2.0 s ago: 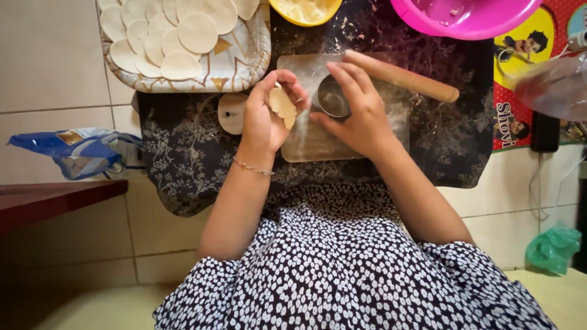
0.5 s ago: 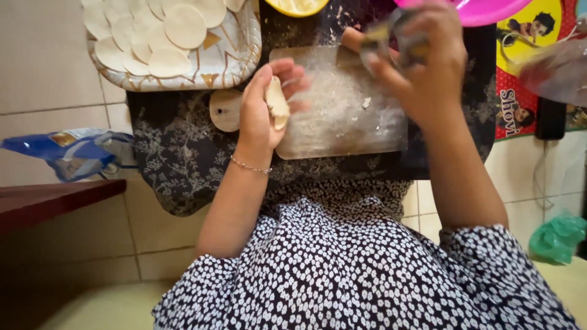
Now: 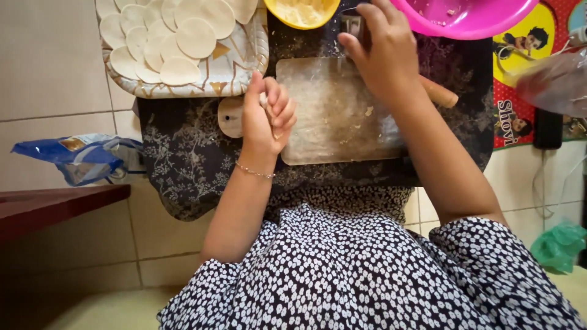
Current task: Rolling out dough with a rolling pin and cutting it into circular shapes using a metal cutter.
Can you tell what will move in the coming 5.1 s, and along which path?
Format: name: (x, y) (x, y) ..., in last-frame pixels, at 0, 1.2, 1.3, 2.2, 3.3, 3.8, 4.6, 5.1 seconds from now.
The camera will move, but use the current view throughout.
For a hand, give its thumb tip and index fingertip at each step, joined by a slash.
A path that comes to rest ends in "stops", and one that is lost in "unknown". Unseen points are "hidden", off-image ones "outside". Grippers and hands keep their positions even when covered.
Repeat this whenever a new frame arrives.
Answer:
small piece of dough: (266, 105) (322, 109) (324, 110) (273, 90) hidden hidden hidden hidden
round metal cutter: (354, 27) (365, 2) stops
left hand: (254, 73)/(267, 104) (305, 62)/(357, 61) (310, 63)/(358, 66) (254, 59)/(274, 60) (211, 60)/(227, 91) (209, 62)/(223, 91) (205, 64)/(220, 74) (189, 65)/(210, 94)
right hand: (344, 38)/(362, 8) (326, 110)/(347, 101) (325, 105)/(357, 83) (399, 56)/(402, 41) (330, 48)/(317, 52) (361, 113)/(358, 115) (394, 100)/(391, 106) (319, 92)/(311, 94)

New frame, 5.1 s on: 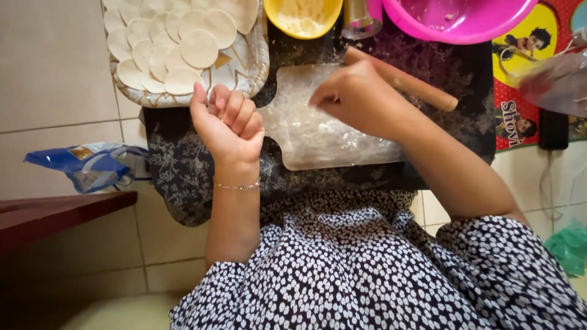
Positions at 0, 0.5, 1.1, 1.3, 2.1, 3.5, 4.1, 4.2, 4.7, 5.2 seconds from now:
small piece of dough: hidden (226, 114) (224, 116) (219, 117) (232, 124) (378, 106) (339, 109) (337, 114) (332, 115) (294, 114)
left hand: (196, 83)/(216, 110) (218, 85)/(229, 87) (220, 89)/(226, 91) (214, 90)/(220, 93) (215, 92)/(226, 87) (342, 121)/(335, 89) (356, 128)/(343, 88) (358, 130)/(337, 76) (348, 129)/(337, 88) (302, 106)/(311, 111)
right hand: (321, 105)/(313, 106) (333, 125)/(329, 131) (316, 94)/(305, 94) (320, 105)/(310, 103) (316, 28)/(300, 3) (403, 68)/(380, 102) (345, 109)/(332, 105) (341, 112)/(331, 111) (348, 108)/(334, 100) (352, 98)/(330, 111)

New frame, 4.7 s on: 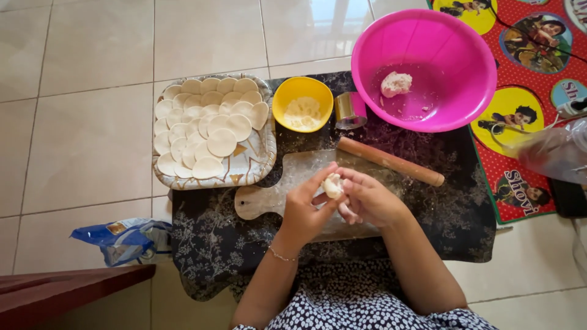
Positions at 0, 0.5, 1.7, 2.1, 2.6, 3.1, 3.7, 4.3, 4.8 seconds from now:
small piece of dough: (333, 186) (300, 185) (281, 175) (289, 189) (299, 206) (300, 203) (292, 201) (298, 200) hidden
left hand: (346, 197)/(334, 165) (306, 179)/(314, 183) (275, 168)/(277, 151) (251, 173)/(282, 169) (284, 174)/(305, 175) (281, 175)/(307, 177) (266, 168)/(285, 177) (275, 172)/(297, 179) (276, 179)/(316, 160)
right hand: (346, 180)/(335, 174) (349, 173)/(332, 183) (371, 174)/(363, 171) (347, 177)/(338, 175) (303, 214)/(307, 195) (299, 210)/(297, 192) (299, 214)/(301, 192) (309, 211)/(306, 196) (315, 197)/(305, 175)

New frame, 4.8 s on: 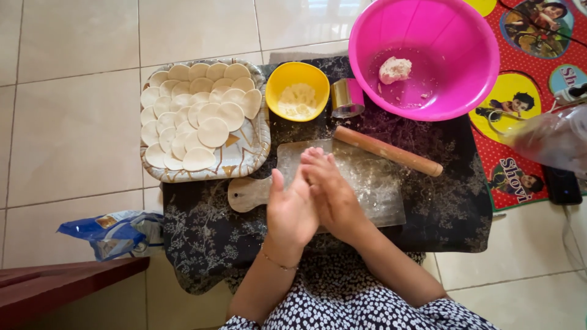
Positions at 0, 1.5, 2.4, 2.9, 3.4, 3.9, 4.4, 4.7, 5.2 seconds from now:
small piece of dough: hidden (385, 163) (375, 165) (367, 160) (385, 167) (361, 163) (370, 160) (376, 159) (385, 165)
left hand: (271, 169)/(312, 149) (257, 165)/(274, 154) stops
right hand: (311, 186)/(301, 164) (400, 137)/(381, 160) (389, 141)/(377, 160) (382, 146)/(361, 146) (409, 141)/(383, 172) (369, 154)/(355, 143) (411, 142)/(392, 177) (396, 142)/(372, 156) (401, 140)/(382, 171)

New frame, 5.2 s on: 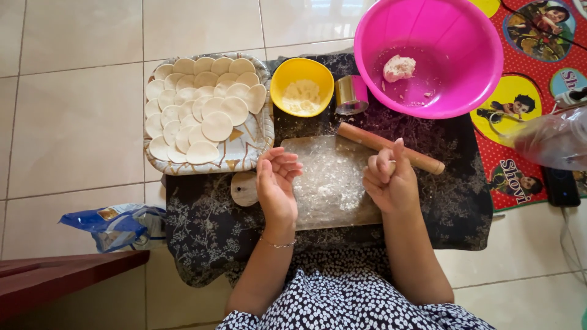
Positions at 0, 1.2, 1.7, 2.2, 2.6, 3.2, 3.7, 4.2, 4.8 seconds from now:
small piece of dough: (390, 165) hidden (389, 157) (383, 153) (386, 161) (366, 160) (394, 170) (390, 158) hidden
right hand: (406, 141)/(387, 171) (425, 140)/(399, 173) (409, 139)/(379, 148) (404, 135)/(381, 154) (395, 145)/(378, 138) (373, 151)/(360, 141) (421, 144)/(395, 179) (406, 141)/(381, 152) (416, 139)/(395, 175)

